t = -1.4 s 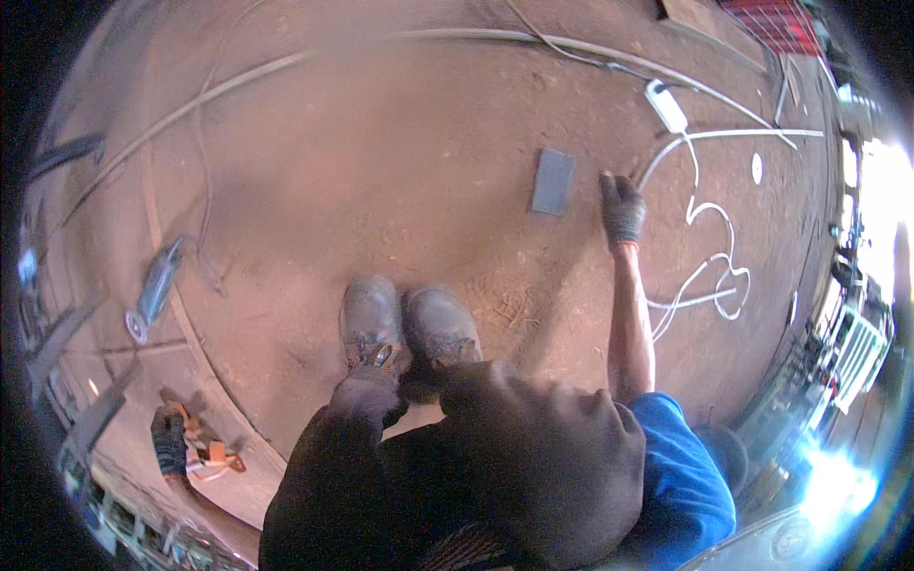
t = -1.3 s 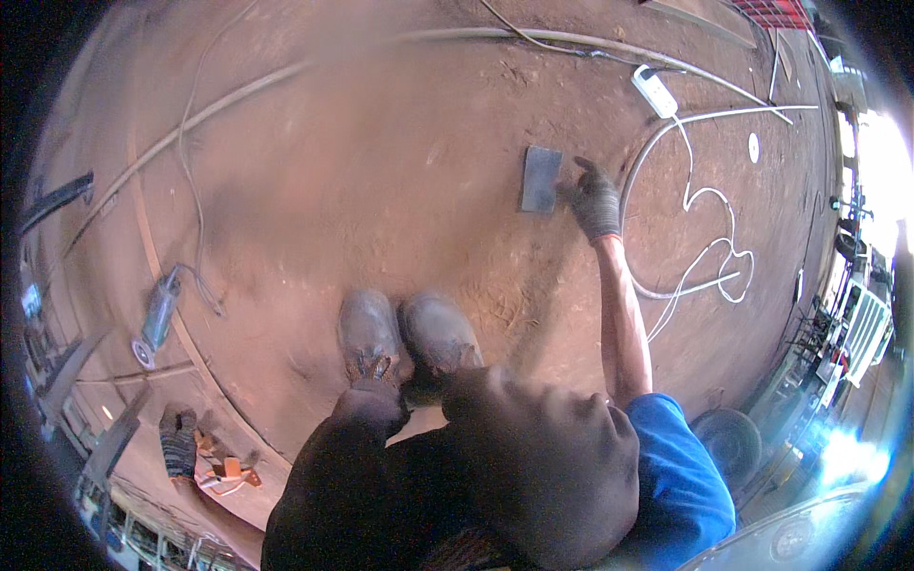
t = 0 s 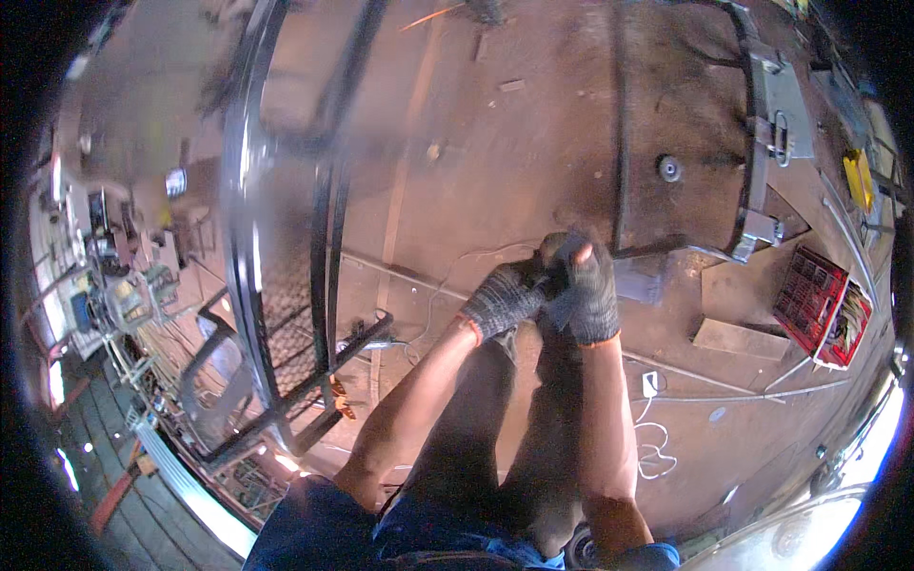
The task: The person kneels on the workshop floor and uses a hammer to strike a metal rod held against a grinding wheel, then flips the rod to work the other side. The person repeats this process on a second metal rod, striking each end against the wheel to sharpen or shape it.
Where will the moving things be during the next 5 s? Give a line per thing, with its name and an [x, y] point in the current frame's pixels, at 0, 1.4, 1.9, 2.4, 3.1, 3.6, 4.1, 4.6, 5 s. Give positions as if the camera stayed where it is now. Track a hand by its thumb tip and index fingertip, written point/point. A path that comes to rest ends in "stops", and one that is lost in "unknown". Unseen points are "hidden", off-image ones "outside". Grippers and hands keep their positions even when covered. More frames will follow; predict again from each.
dark grey sandpaper sheet: [560, 297] [578, 5] [581, 1] [580, 2] [660, 122] [619, 105] [608, 88] [638, 80] [649, 64]
orange metal rod: [433, 16] hidden hidden hidden hidden hidden [531, 46] [612, 54] [615, 77]
left hand: [543, 289]/[540, 276] outside outside outside/[557, 8] [420, 44]/[408, 51] [413, 33]/[402, 36] [528, 47]/[530, 56] [599, 57]/[598, 64] [613, 85]/[605, 78]
right hand: [581, 249]/[555, 217] outside outside outside [651, 118]/[647, 113] [612, 98]/[610, 90] [604, 77]/[601, 73] [667, 73]/[648, 64] [679, 48]/[665, 58]

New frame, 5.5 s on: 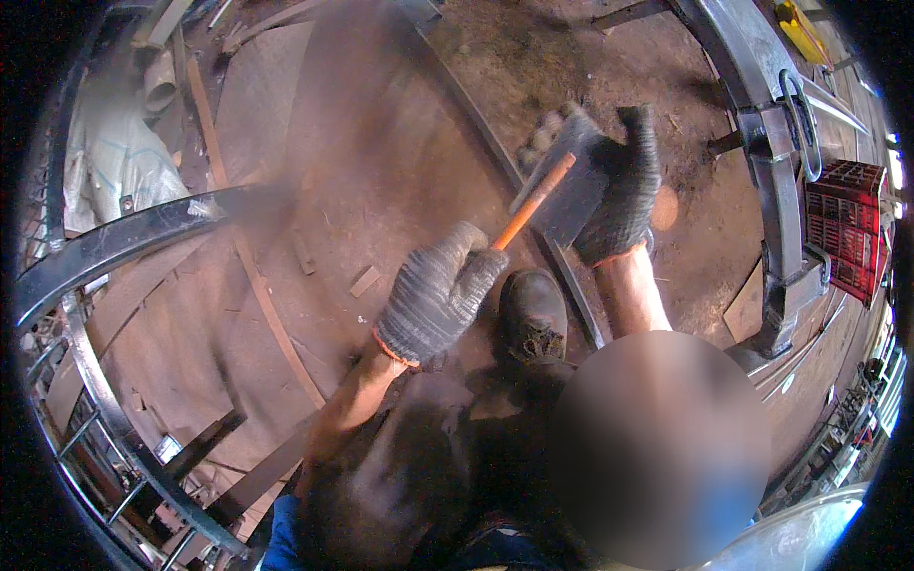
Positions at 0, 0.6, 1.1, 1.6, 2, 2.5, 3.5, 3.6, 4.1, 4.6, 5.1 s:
dark grey sandpaper sheet: [568, 183] [577, 169] [567, 189] [545, 195] [558, 200] [530, 200] [619, 220] [624, 262] [756, 398] [793, 334] [789, 251]
orange metal rod: [500, 244] [493, 241] [517, 243] [518, 233] [527, 240] [511, 235] [573, 220] [628, 202] [751, 258] [743, 233] [741, 253]
left hand: [495, 256]/[482, 253] [493, 255]/[489, 266] [513, 262]/[510, 278] [515, 246]/[512, 267] [519, 258]/[510, 285] [510, 264]/[505, 274] [550, 265]/[524, 283] [608, 243]/[578, 257] [743, 275]/[722, 272] [733, 249]/[715, 250] [729, 269]/[714, 261]
right hand: [642, 108]/[573, 110] [650, 99]/[573, 90] [610, 91]/[594, 120] [611, 94]/[565, 110] [627, 96]/[553, 96] [598, 119]/[523, 112] [675, 177]/[634, 174] [673, 221]/[638, 215] [778, 397]/[781, 367] [803, 343]/[822, 320] [761, 292]/[780, 253]

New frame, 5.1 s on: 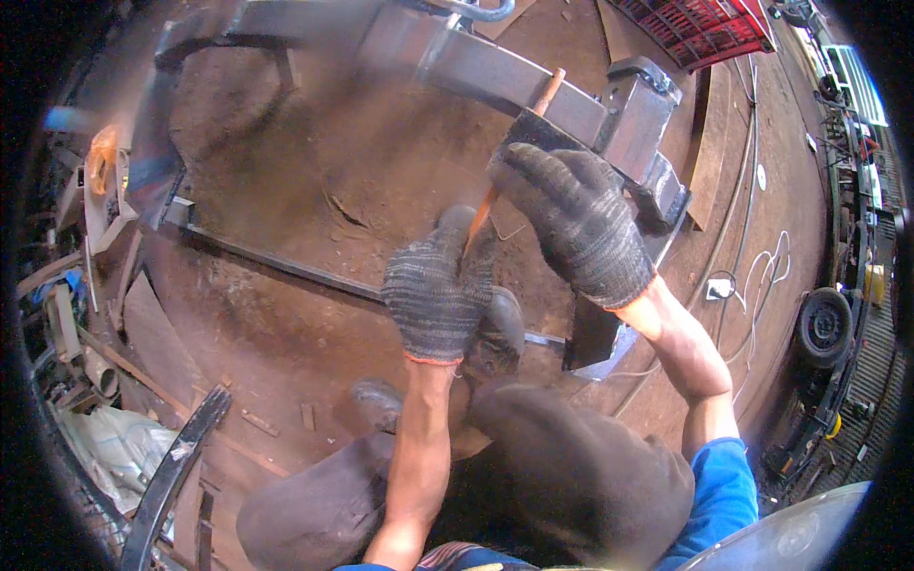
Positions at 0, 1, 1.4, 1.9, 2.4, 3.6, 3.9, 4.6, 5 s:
dark grey sandpaper sheet: [531, 143] [532, 118] [487, 151] [496, 136] [495, 130] [479, 144] [519, 116] [478, 153] hidden
left hand: [484, 231]/[466, 236] [468, 249]/[457, 226] [469, 233]/[474, 231] [466, 248]/[466, 235] [453, 238]/[442, 244] [458, 244]/[451, 247] [467, 236]/[465, 239] [462, 229]/[465, 244] [450, 232]/[464, 239]
right hand: [542, 215]/[508, 167] [508, 204]/[489, 131] [486, 249]/[461, 176] [492, 242]/[465, 168] [527, 191]/[516, 135] [498, 196]/[478, 146] [503, 190]/[478, 149] [475, 261]/[451, 196] [486, 215]/[468, 139]

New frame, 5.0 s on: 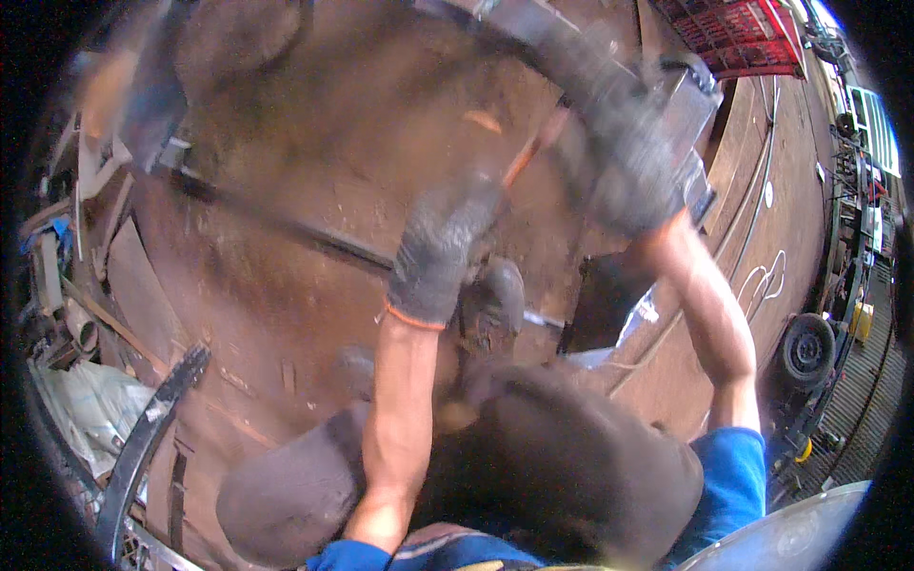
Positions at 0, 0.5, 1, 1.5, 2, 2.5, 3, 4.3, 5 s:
dark grey sandpaper sheet: hidden hidden hidden [519, 110] [542, 102] [550, 90] hidden hidden hidden
orange metal rod: [517, 167] [527, 174] [513, 170] [508, 160] [502, 174] [502, 171] [532, 158] [490, 164] [510, 168]
left hand: [483, 195]/[495, 206] [490, 195]/[508, 210] [490, 208]/[491, 225] [497, 202]/[475, 201] [490, 208]/[474, 193] [488, 203]/[472, 185] [515, 183]/[503, 177] [471, 191]/[475, 198] [495, 207]/[482, 193]
right hand: [531, 182]/[526, 100] [515, 236]/[499, 158] [563, 85]/[581, 13] [535, 173]/[504, 118] [513, 201]/[505, 137] [535, 187]/[519, 130] [562, 135]/[561, 82] [515, 162]/[511, 98] [569, 112]/[572, 53]

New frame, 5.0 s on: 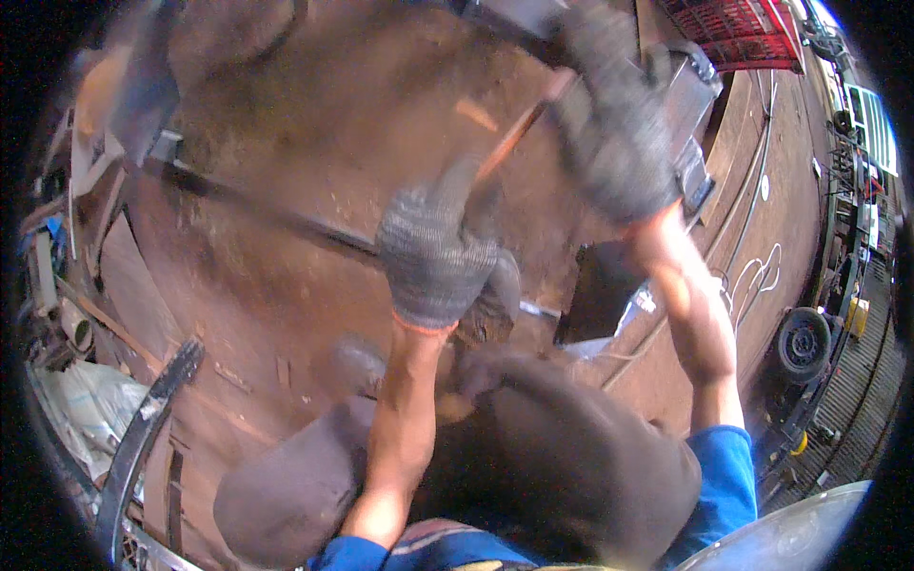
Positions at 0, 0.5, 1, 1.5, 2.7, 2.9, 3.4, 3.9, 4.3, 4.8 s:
orange metal rod: [500, 153] [493, 148] [492, 138] [505, 140] [514, 149] [529, 142] [553, 150] [560, 162] [554, 157] hidden
left hand: [485, 193]/[471, 179] [491, 186]/[464, 185] [478, 179]/[476, 187] [486, 189]/[472, 187] [490, 204]/[494, 189] [509, 198]/[506, 196] [550, 229]/[532, 194] [571, 261]/[552, 225] [553, 237]/[539, 207] [582, 246]/[577, 206]
right hand: [561, 93]/[565, 33] [548, 80]/[566, 20] [571, 90]/[561, 51] [552, 86]/[569, 30] [539, 100]/[553, 54] [574, 26]/outside [520, 107]/[562, 45] [527, 96]/[577, 33] [504, 131]/[540, 65] [548, 93]/[580, 33]

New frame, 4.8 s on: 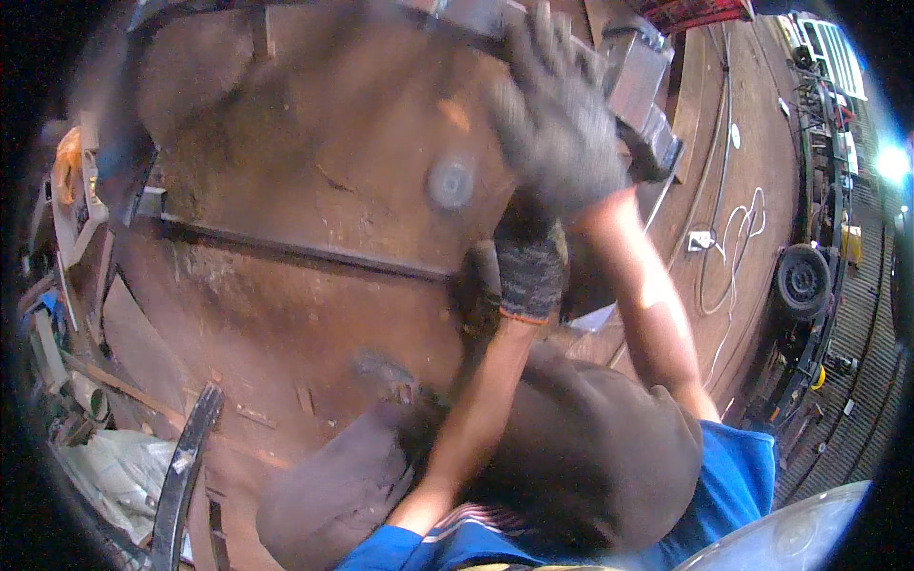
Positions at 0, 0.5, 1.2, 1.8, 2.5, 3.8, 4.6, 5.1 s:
orange metal rod: hidden hidden [548, 179] [544, 176] [540, 173] hidden hidden [473, 133]
left hand: [556, 222]/[543, 186] [544, 206]/[554, 202] [537, 194]/[560, 195] [534, 210]/[536, 192] [548, 217]/[541, 189] [502, 193]/[529, 170] [476, 202]/[486, 216] [434, 189]/[454, 181]
right hand: [495, 89]/[515, 25] [491, 71]/[518, 3] [499, 63]/outside [489, 81]/[529, 4] [505, 68]/outside [493, 89]/[524, 13] [469, 88]/[483, 9] [438, 157]/[452, 69]

